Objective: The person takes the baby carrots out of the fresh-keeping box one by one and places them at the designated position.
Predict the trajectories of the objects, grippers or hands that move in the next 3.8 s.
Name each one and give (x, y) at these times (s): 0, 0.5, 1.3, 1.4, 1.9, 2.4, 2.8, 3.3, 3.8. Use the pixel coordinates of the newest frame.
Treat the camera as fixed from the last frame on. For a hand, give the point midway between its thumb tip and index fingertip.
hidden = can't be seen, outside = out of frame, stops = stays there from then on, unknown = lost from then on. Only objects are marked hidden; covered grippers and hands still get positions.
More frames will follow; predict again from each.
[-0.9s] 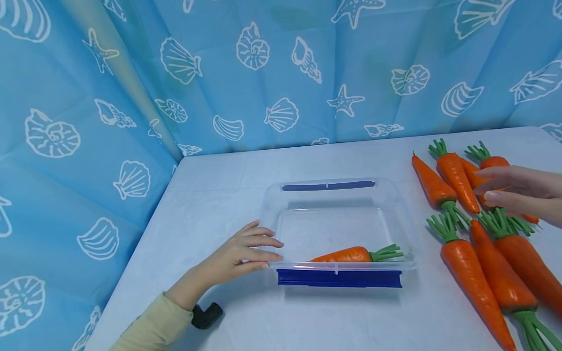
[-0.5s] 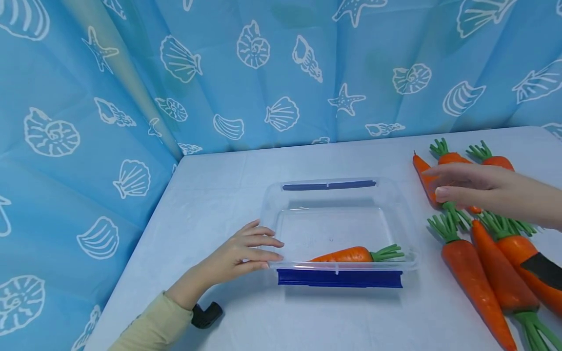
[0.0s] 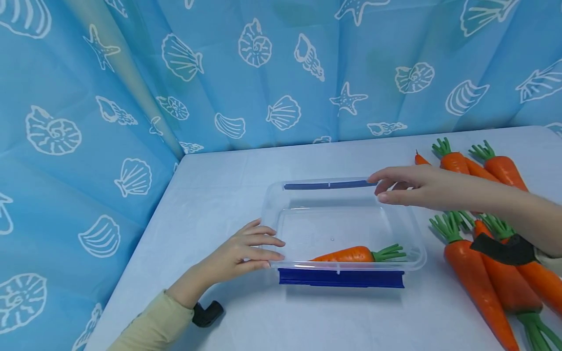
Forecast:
right hand: (376, 192) (346, 209) (344, 246) (346, 249) (353, 255) (357, 258) (358, 260) (358, 257) (359, 248)

